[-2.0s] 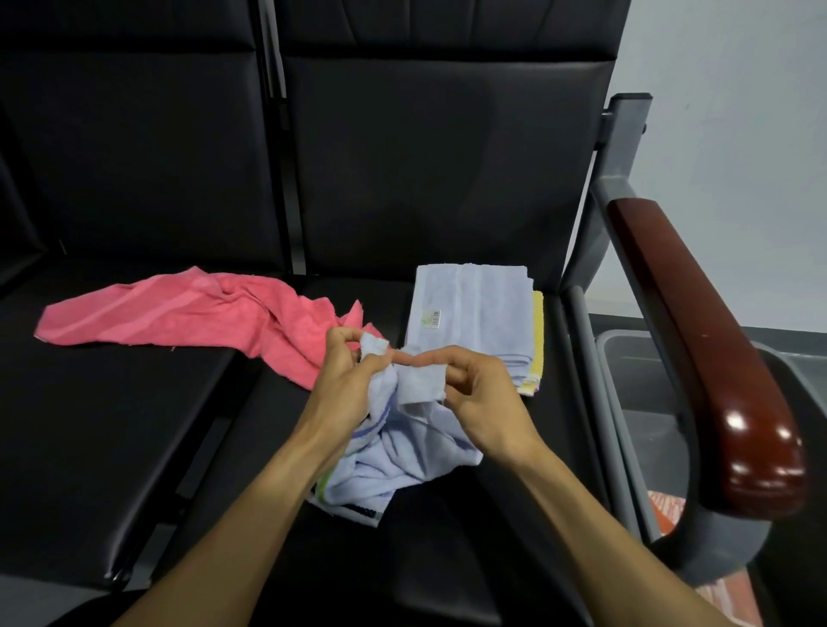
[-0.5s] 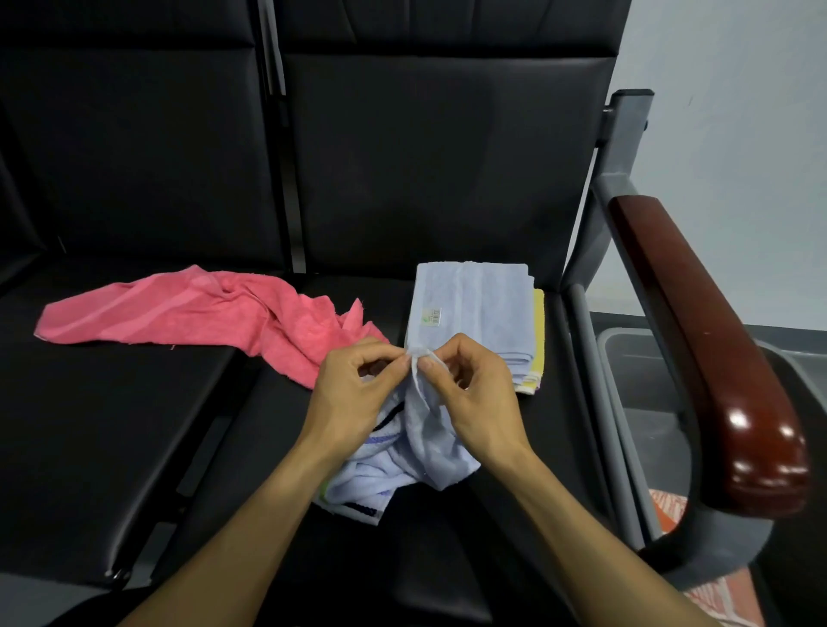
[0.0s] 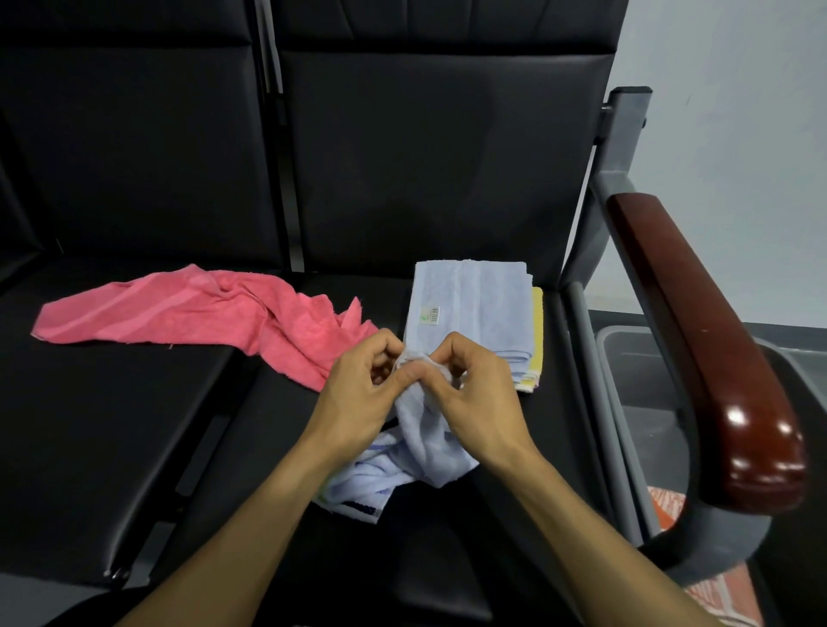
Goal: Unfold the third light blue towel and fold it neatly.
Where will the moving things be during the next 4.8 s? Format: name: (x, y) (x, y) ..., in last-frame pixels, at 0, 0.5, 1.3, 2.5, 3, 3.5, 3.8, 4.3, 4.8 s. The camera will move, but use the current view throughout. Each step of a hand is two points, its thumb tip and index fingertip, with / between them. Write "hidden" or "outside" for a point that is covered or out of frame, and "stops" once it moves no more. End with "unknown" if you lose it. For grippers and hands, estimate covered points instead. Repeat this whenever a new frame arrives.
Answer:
light blue striped towel: (406, 446) (386, 433) (395, 423) (395, 416) (395, 405) (354, 340) (411, 393) (414, 557) (410, 536)
left hand: (423, 359)/(415, 366) (358, 342)/(369, 349) (294, 341)/(306, 346) (254, 334)/(268, 336) (182, 268)/(205, 270) outside/(20, 114) outside/(16, 125) outside (236, 337)/(247, 344)
right hand: (413, 360)/(428, 376) (416, 384)/(441, 398) (478, 396)/(534, 411) (533, 383)/(538, 382) (618, 282)/(611, 298) outside outside outside (614, 349)/(610, 367)

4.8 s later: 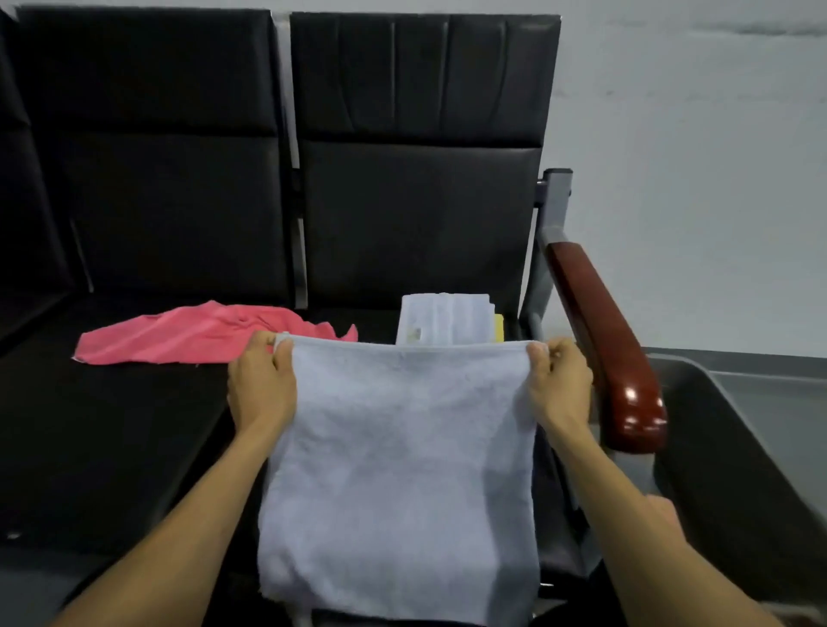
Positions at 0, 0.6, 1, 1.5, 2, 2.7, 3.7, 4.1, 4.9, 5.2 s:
light blue striped towel: (403, 478) (410, 478) (409, 490) (406, 489) (403, 492) (383, 493) (391, 484) (394, 459) (415, 482) (409, 486)
left hand: (278, 339)/(283, 346) (373, 362)/(371, 373) (395, 378)/(392, 389) (396, 378)/(393, 388) (397, 395)/(393, 394) (352, 396)/(351, 391) (359, 367)/(359, 367) (349, 310)/(349, 312) (337, 281)/(341, 293) (356, 363)/(353, 386)
right hand: (540, 342)/(538, 355) (449, 356)/(452, 372) (418, 376)/(415, 386) (413, 384)/(397, 385) (423, 395)/(413, 369) (438, 401)/(437, 405) (451, 373)/(451, 380) (473, 313)/(475, 319) (516, 279)/(512, 294) (469, 361)/(474, 376)

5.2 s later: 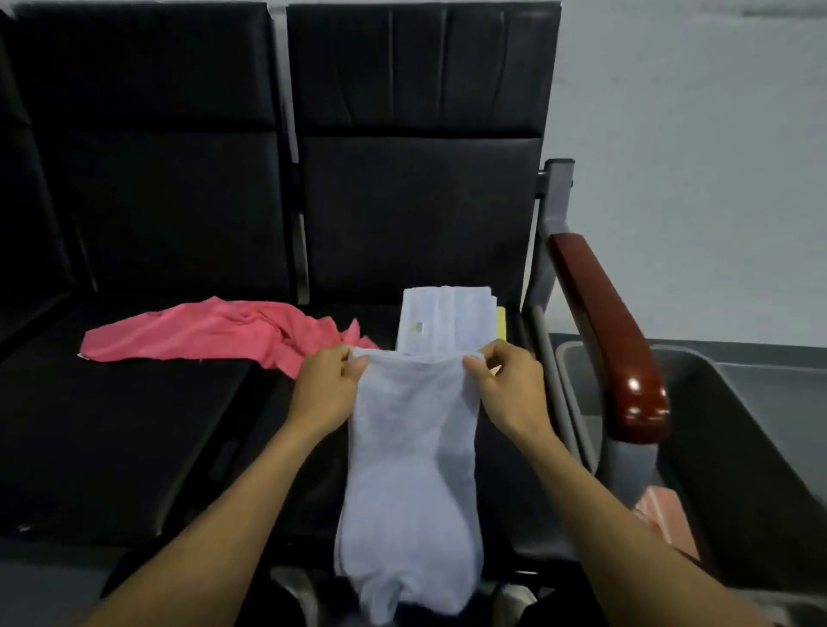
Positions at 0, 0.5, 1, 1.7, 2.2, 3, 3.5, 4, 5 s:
light blue striped towel: (411, 478) (412, 460) (406, 473) (405, 477) (404, 473) (408, 441) (403, 464) (411, 434) (445, 325)
left hand: (357, 357)/(354, 380) (369, 363)/(374, 380) (375, 380)/(381, 383) (379, 427)/(388, 402) (371, 434)/(390, 408) (403, 430)/(381, 394) (380, 423)/(380, 396) (382, 413)/(383, 378) (432, 325)/(424, 297)
right hand: (471, 353)/(475, 368) (461, 357)/(462, 371) (448, 391)/(449, 387) (452, 430)/(436, 402) (450, 427)/(432, 409) (412, 439)/(428, 399) (431, 431)/(446, 417) (448, 407)/(449, 382) (447, 319)/(458, 295)

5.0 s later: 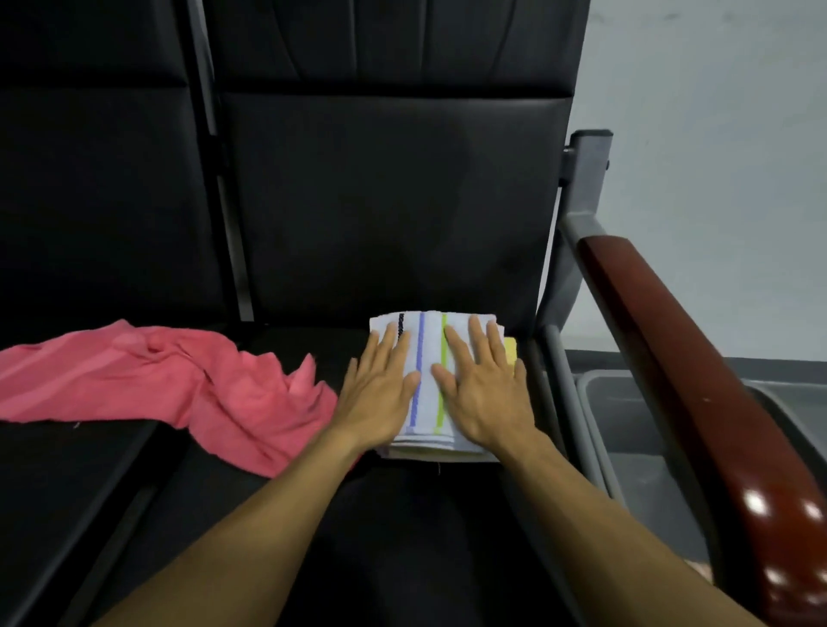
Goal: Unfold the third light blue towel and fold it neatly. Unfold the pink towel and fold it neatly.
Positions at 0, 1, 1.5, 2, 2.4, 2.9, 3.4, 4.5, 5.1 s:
pink towel: (174, 383) (177, 478) (208, 478) (204, 476) (202, 476) (200, 476) (209, 481) (252, 501) (329, 513)
left hand: (414, 370)/(404, 327) (306, 551)/(317, 527) (366, 506)/(352, 499) (380, 499)/(379, 493) (346, 467)/(378, 456) (395, 495)/(375, 499) (334, 487)/(337, 479) (382, 477)/(375, 483) (348, 464)/(336, 469)
right hand: (436, 363)/(452, 324) (372, 568)/(383, 559) (370, 508)/(380, 489) (417, 467)/(399, 445) (427, 464)/(396, 460) (390, 474)/(379, 468) (398, 491)/(399, 500) (367, 509)/(380, 471) (443, 440)/(448, 459)

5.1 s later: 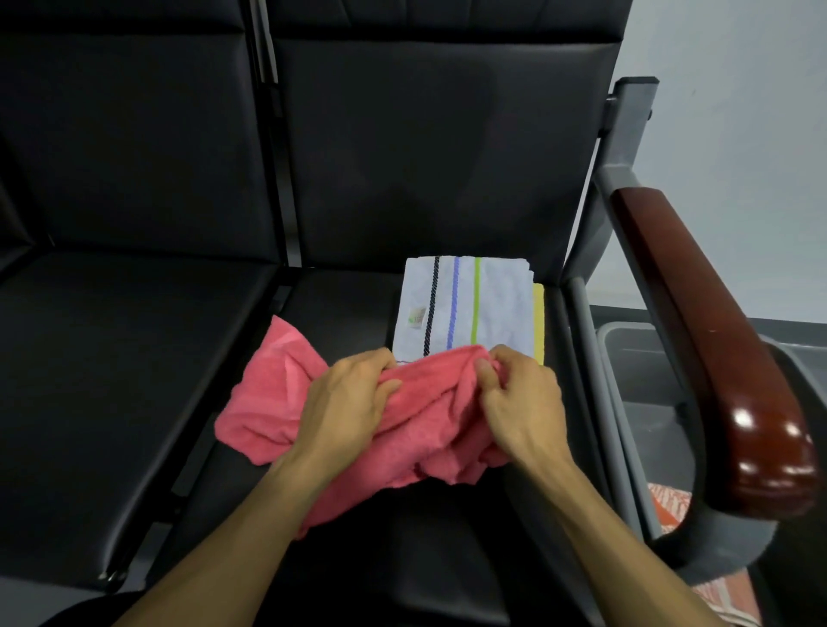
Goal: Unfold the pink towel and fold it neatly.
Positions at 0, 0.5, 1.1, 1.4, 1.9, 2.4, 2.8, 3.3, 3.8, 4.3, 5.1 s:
pink towel: (375, 424) (390, 450) (405, 471) (413, 462) (415, 450) (415, 438) stops
left hand: (398, 376)/(389, 379) (422, 391)/(421, 394) (442, 391)/(434, 384) (438, 398)/(422, 394) (409, 380)/(414, 385) (406, 363)/(396, 375) (426, 378)/(426, 374) (412, 381)/(425, 375) (419, 375)/(434, 374) (426, 378)/(413, 382) (412, 385)/(410, 360)
right hand: (479, 360)/(482, 376) (424, 411)/(434, 368) (430, 403)/(426, 397) (440, 406)/(444, 367) (431, 417)/(447, 339) (450, 382)/(456, 352) (432, 409)/(430, 350) (431, 400)/(431, 397) (452, 362)/(476, 393) (440, 377)/(468, 392) (427, 384)/(438, 379)

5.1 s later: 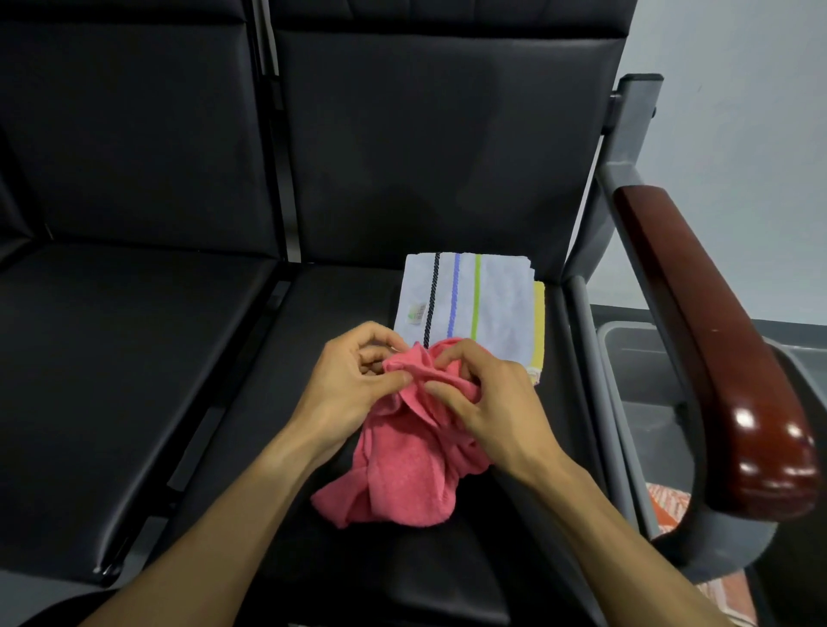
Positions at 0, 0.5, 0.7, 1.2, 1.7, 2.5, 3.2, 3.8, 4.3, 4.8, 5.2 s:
pink towel: (411, 437) (411, 441) (409, 436) (412, 430) (418, 436) (422, 431) (414, 426) (409, 419) (402, 435) (374, 458) (380, 440)
left hand: (411, 381)/(409, 356) (421, 376)/(428, 364) (389, 373)/(403, 360) (341, 369)/(361, 360) (315, 363)/(332, 352) (283, 357)/(298, 345) (265, 357)/(275, 345) (249, 350)/(257, 330) (193, 320)/(199, 314) (9, 238)/(27, 242) outside
right hand: (426, 381)/(437, 376) (426, 371)/(450, 392) (441, 395)/(470, 409) (471, 384)/(494, 400) (487, 400)/(506, 414) (501, 391)/(540, 408) (574, 400)/(550, 403) (557, 377)/(571, 373) (630, 327)/(622, 342) (789, 259)/(772, 293) outside

